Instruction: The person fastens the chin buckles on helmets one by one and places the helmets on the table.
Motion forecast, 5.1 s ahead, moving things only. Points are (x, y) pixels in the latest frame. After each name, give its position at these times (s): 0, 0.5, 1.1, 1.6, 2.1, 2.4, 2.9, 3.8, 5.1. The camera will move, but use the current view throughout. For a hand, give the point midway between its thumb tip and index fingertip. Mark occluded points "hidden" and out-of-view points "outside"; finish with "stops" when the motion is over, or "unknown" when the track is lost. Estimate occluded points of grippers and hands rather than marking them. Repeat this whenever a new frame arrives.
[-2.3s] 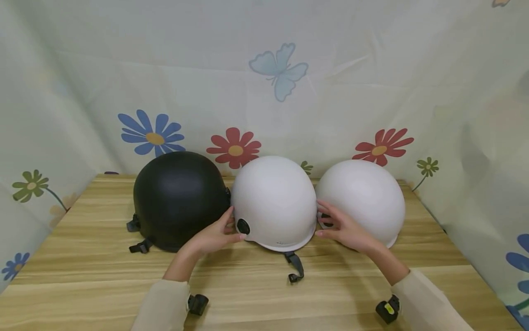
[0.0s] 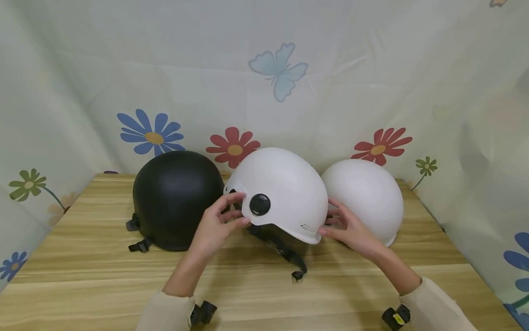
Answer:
white helmet with red buckle: (277, 196) (277, 192) (277, 194) (283, 193) (292, 193) (292, 194) stops
left hand: (244, 207) (246, 202) (248, 202) (255, 198) (268, 191) (275, 190) (288, 194) (288, 210) (262, 239)
right hand: (316, 212) (316, 211) (317, 211) (319, 205) (318, 199) (318, 198) (318, 200) (323, 199) (326, 200)

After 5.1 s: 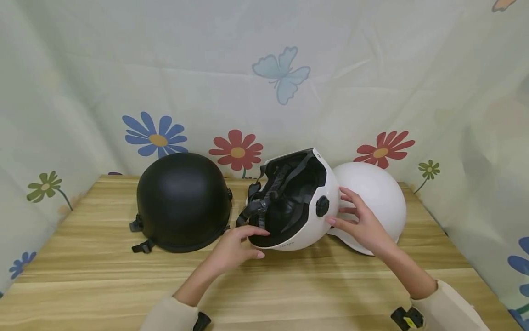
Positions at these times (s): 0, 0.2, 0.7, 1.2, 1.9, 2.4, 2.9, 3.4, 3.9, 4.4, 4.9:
left hand: (263, 241) (263, 242) (265, 245) (265, 243) (263, 241) (258, 235) (245, 221) (232, 202) (238, 206) stops

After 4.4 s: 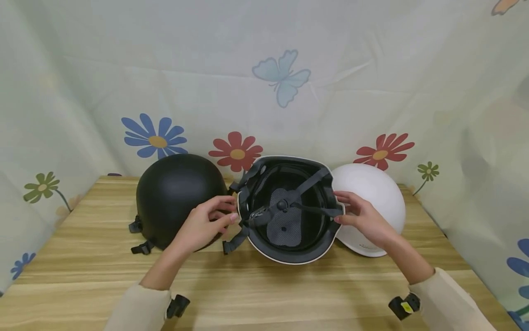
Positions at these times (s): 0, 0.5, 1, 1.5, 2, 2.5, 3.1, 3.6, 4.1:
left hand: (233, 207) (234, 205) (231, 208) (220, 200) (222, 197) (223, 202) (217, 209) (208, 201) (214, 193)

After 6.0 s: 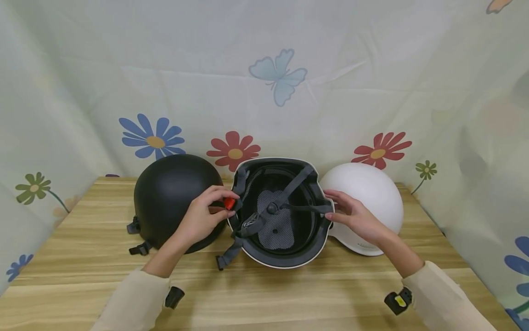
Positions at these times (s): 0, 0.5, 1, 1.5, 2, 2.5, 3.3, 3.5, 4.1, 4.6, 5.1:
right hand: (318, 203) (320, 199) (315, 197) (298, 212) (282, 220) (261, 230) (254, 235) (256, 235) (257, 236) (256, 235) (264, 242)

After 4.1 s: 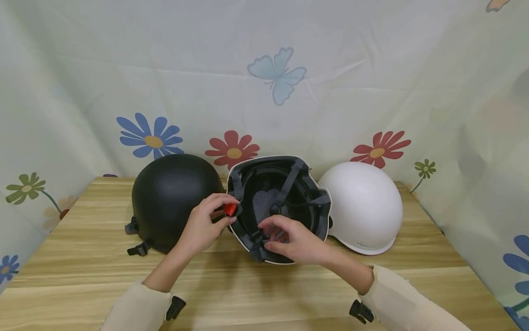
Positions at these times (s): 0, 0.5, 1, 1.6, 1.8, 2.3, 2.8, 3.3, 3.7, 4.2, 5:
left hand: (233, 210) (233, 211) (234, 211) (235, 211) (235, 212) (238, 214) (241, 216) (248, 218) (254, 218) (256, 221) (264, 223)
right hand: (257, 235) (255, 235) (263, 242) (280, 233) (284, 230) (290, 225) (293, 217) (291, 219) (288, 218) (282, 221) (277, 225)

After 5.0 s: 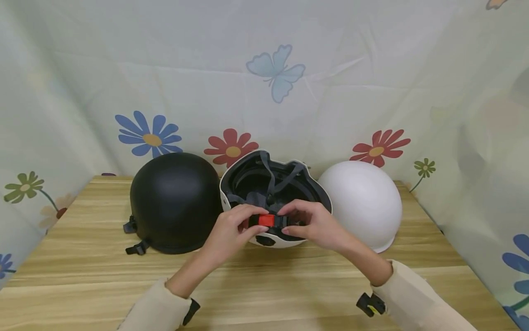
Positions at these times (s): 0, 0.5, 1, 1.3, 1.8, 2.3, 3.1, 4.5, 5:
left hand: (262, 221) (258, 217) (256, 217) (255, 217) (256, 218) (257, 214) (259, 215) (249, 224) (244, 220)
right hand: (275, 223) (278, 218) (276, 217) (276, 218) (277, 219) (277, 218) (273, 218) (312, 218) (316, 223)

